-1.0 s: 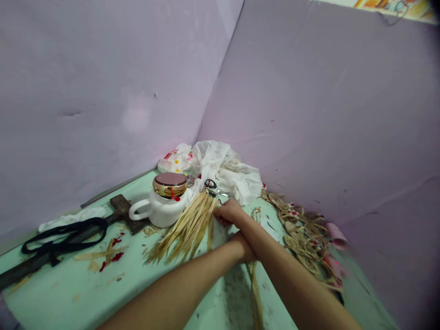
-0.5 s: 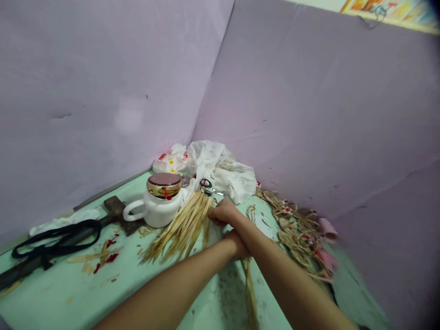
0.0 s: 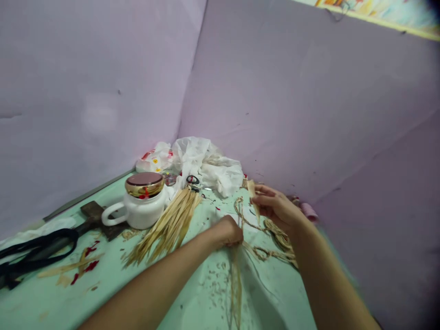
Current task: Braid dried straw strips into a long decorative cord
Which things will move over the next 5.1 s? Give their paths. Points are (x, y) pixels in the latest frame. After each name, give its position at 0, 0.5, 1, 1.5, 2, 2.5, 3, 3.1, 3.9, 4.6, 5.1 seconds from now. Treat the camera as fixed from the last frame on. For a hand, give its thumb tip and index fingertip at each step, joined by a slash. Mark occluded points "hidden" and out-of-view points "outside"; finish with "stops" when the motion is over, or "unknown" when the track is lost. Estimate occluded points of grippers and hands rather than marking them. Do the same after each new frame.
dried straw strip: (255, 202) (272, 268) (271, 267) hidden hidden hidden hidden hidden hidden hidden hidden
right hand: (251, 202)/(249, 194) (260, 247)/(254, 250) (254, 241)/(253, 249) (249, 243)/(244, 247) (250, 235)/(249, 243) (245, 240)/(246, 244) (244, 242)/(246, 245) (245, 242)/(248, 245) (246, 241)/(246, 244) (248, 237)/(253, 240) (246, 241)/(252, 242)

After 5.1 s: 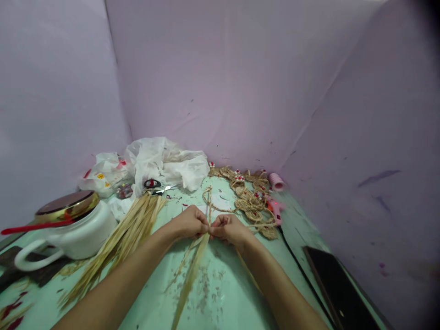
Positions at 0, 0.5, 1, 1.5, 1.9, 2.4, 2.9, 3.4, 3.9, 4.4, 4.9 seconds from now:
left hand: (206, 232)/(206, 237) (203, 232)/(205, 236) (206, 240)/(204, 239) (206, 224)/(208, 227) (210, 233)/(211, 238) (213, 235)/(210, 237) (210, 233)/(207, 235) (210, 235)/(213, 236) (205, 240)/(205, 244) (209, 234)/(208, 239) (208, 237)/(208, 240)
right hand: (209, 232)/(215, 231) (208, 229)/(213, 234) (210, 233)/(211, 232) (210, 229)/(215, 235) (210, 234)/(212, 232) (219, 234)/(218, 237) (215, 240)/(213, 245) (214, 234)/(217, 237) (212, 234)/(215, 236) (212, 234)/(214, 236) (212, 240)/(213, 241)

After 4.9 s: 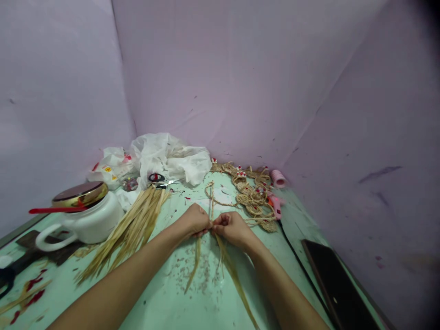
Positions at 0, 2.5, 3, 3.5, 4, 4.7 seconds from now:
dried straw strip: hidden (159, 215) (169, 216) (189, 193) (235, 240) (234, 240)
right hand: (214, 230)/(214, 231) (164, 199)/(167, 198) (168, 197)/(169, 195) (182, 170)/(183, 173) (220, 222)/(218, 225) (225, 215)/(228, 217)

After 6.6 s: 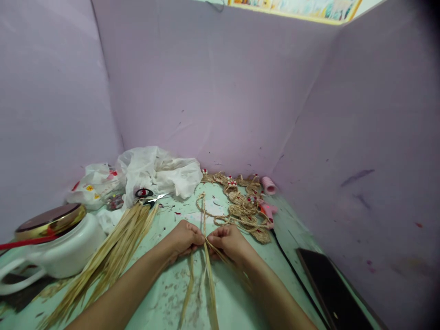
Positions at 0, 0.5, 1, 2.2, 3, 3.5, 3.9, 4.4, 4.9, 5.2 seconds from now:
left hand: (205, 240)/(202, 244) (206, 242)/(204, 246) (201, 245)/(201, 248) (205, 244)/(202, 248) (204, 254)/(205, 256) (208, 240)/(208, 247) (204, 248)/(204, 251) (207, 248)/(203, 251) (204, 248)/(202, 250) (202, 252)/(201, 257)
right hand: (207, 239)/(209, 243) (209, 244)/(209, 248) (208, 245)/(212, 251) (205, 242)/(211, 241) (204, 243)/(208, 246) (206, 239)/(209, 246) (209, 246)/(208, 249) (208, 257)/(205, 263) (205, 247)/(209, 250) (207, 248)/(209, 252)

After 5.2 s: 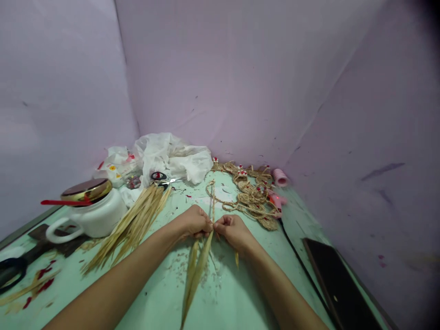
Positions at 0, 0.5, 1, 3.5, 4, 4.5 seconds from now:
dried straw strip: hidden hidden hidden (213, 194) (237, 248) (238, 250)
left hand: (211, 230)/(210, 234) (207, 231)/(206, 235) (218, 238)/(214, 243) (215, 232)/(213, 226) (215, 228)/(210, 230) (215, 227)/(211, 229)
right hand: (215, 228)/(217, 231) (213, 228)/(216, 229) (215, 228)/(218, 229) (193, 178)/(196, 178) (227, 233)/(219, 234) (222, 232)/(220, 236)

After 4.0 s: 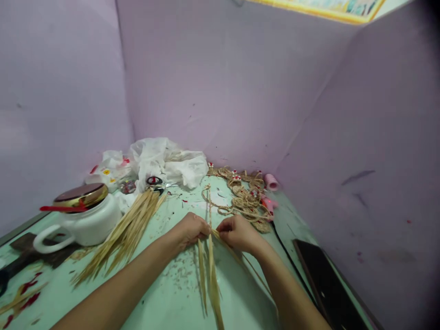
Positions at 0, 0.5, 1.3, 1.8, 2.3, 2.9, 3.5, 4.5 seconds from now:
braided straw cord with loose ends: (210, 225) (211, 223) (210, 222) (212, 222) (212, 223) (211, 226) (216, 232) (213, 232)
left hand: (212, 232)/(208, 234) (213, 231)/(209, 233) (211, 232)/(208, 235) (214, 232)/(212, 238) (212, 233)/(211, 237) (207, 236)/(207, 241) (214, 257)/(209, 263) (214, 242)/(214, 248)
right hand: (224, 237)/(216, 238) (220, 236)/(217, 240) (212, 230)/(215, 232) (212, 231)/(217, 232) stops

